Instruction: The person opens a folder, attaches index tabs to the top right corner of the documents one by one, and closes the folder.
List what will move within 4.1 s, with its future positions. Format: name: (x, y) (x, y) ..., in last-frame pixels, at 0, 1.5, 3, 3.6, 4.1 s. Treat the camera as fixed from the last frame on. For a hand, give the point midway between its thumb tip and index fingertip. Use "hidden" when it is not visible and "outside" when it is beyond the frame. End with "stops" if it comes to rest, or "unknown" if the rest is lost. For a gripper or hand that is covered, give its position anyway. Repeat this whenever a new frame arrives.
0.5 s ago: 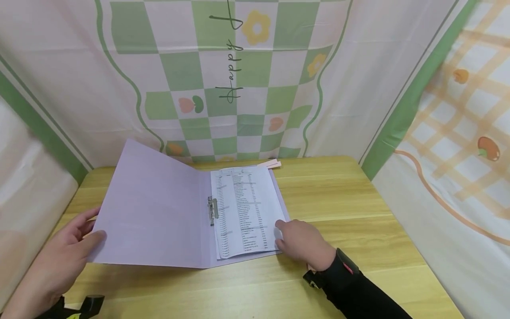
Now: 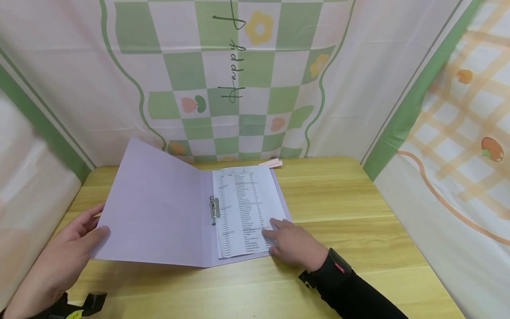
purple folder: (186, 213) (205, 207) (244, 207) (242, 212) (242, 213)
left hand: (114, 216) (213, 223) (244, 244) (243, 249) (242, 250)

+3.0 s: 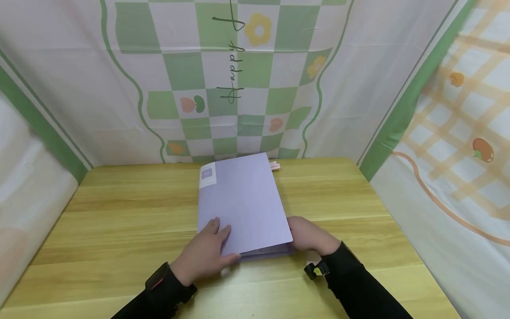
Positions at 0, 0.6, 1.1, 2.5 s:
purple folder: (242, 206) (240, 211) (240, 212) (238, 216)

